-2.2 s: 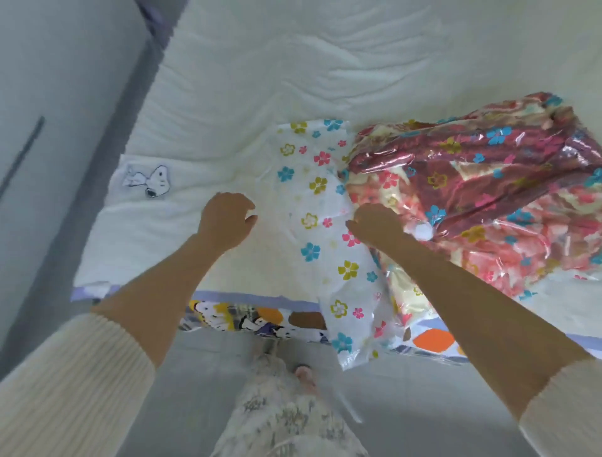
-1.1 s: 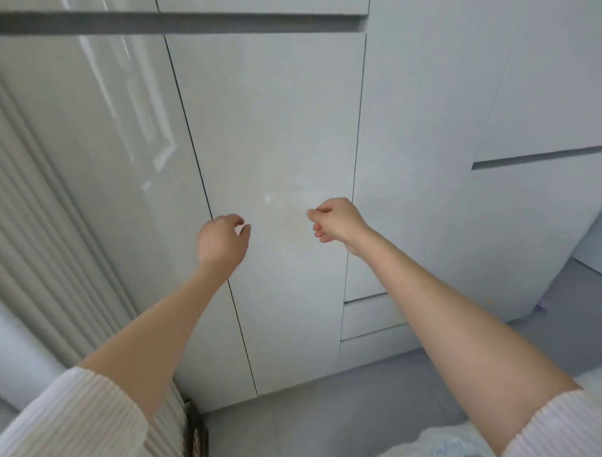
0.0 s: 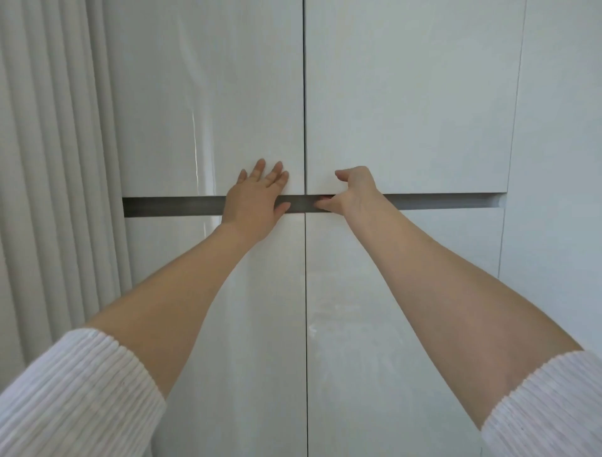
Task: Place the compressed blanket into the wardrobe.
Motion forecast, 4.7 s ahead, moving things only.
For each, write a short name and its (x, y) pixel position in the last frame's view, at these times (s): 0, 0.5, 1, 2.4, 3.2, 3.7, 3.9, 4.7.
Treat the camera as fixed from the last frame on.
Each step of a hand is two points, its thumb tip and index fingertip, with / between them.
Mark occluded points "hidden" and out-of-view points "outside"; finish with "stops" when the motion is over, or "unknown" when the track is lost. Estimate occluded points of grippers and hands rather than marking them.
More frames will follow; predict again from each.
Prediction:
white upper wardrobe door, left-hinged: (209, 99) (209, 99) outside hidden hidden hidden hidden hidden
white upper wardrobe door, right-hinged: (410, 97) outside outside outside stops
left hand: (286, 200)/(284, 167) (312, 178)/(305, 163) (327, 175)/(314, 142) unknown
right hand: (330, 180)/(331, 184) outside outside (53, 7)/outside unknown

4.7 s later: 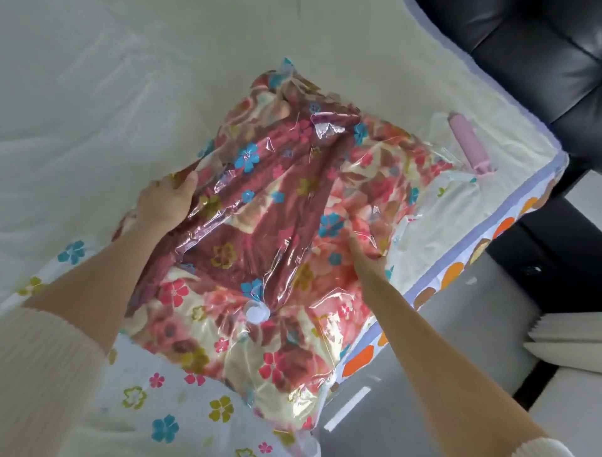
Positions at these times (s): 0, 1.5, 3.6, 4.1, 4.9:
floral vacuum bag with blanket: (273, 245) outside hidden hidden hidden
left hand: (192, 172)/(176, 188) outside unknown
right hand: (347, 227)/(358, 255) (88, 343)/(142, 345) unknown

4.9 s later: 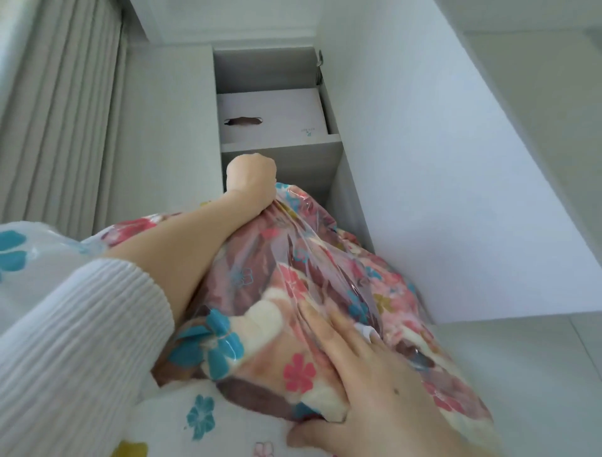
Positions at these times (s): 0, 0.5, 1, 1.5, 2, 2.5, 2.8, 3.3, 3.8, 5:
floral vacuum bag with blanket: (282, 311) (247, 295) (320, 228) (311, 233) (318, 231) (287, 243) (291, 253) (302, 258) (290, 266) (172, 317)
white upper wardrobe door, left-hinged: (165, 132) (165, 132) (165, 132) (165, 132) (165, 132) (165, 132) (165, 132) (165, 132) (162, 245) (46, 281)
left hand: (258, 180)/(256, 185) (235, 121)/(233, 144) (282, 222)/(285, 137) (289, 194)/(284, 131) (308, 187)/(312, 123) (243, 202)/(243, 171) (278, 196)/(252, 163) (275, 210)/(267, 191) (229, 278)/(223, 238) (72, 250)/(61, 180)
right hand: (285, 433)/(300, 288) (327, 280)/(341, 225) (378, 189)/(388, 182) (298, 233)/(348, 136) (332, 217)/(383, 170) (278, 224)/(295, 187) (291, 229)/(301, 194) (292, 230)/(300, 204) (282, 244)/(292, 216) (172, 363)/(140, 351)

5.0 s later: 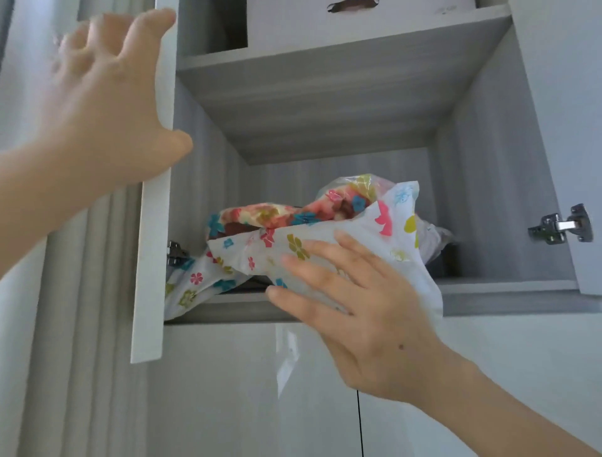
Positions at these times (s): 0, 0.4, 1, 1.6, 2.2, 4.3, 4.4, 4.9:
floral vacuum bag with blanket: (320, 240) (332, 241) (335, 239) (333, 242) (367, 237) (395, 242) stops
white upper wardrobe door, left-hinged: (158, 179) (211, 96) (131, 77) (174, 131) (174, 131) (233, 108) (252, 104) (310, 150)
left hand: (184, 138)/(166, 13) (269, 183)/(283, 164) (191, 126)/(176, 117) (298, 256)/(311, 195) (215, 220)/(232, 198) (336, 234)/(336, 243) (315, 230)/(320, 220) (509, 235)/(511, 227)
right hand: (324, 303)/(279, 281) (393, 249)/(379, 193) (326, 218)/(332, 190) (388, 269)/(387, 211) (339, 267)/(344, 241) (294, 183)/(282, 138) (352, 170)/(344, 141) outside

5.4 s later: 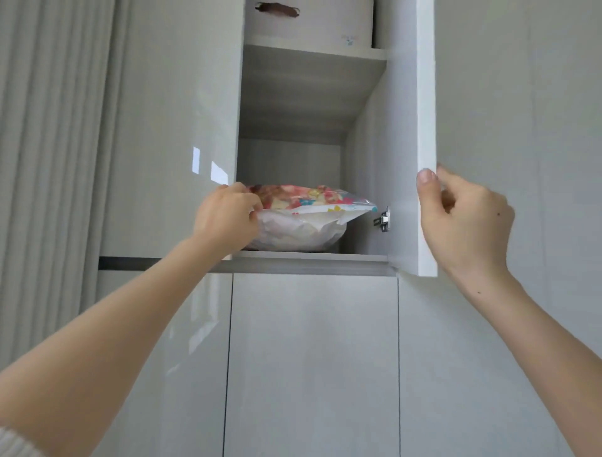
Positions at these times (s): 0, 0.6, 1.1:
white upper wardrobe door, left-hinged: (174, 127) (178, 149) (178, 167)
white upper wardrobe door, right-hinged: (412, 137) (323, 169) (305, 185)
left hand: (250, 207)/(259, 205) (187, 237)/(213, 214) (190, 243)/(220, 221)
right hand: (425, 173)/(434, 209) (262, 249)/(252, 222) (264, 256)/(255, 231)

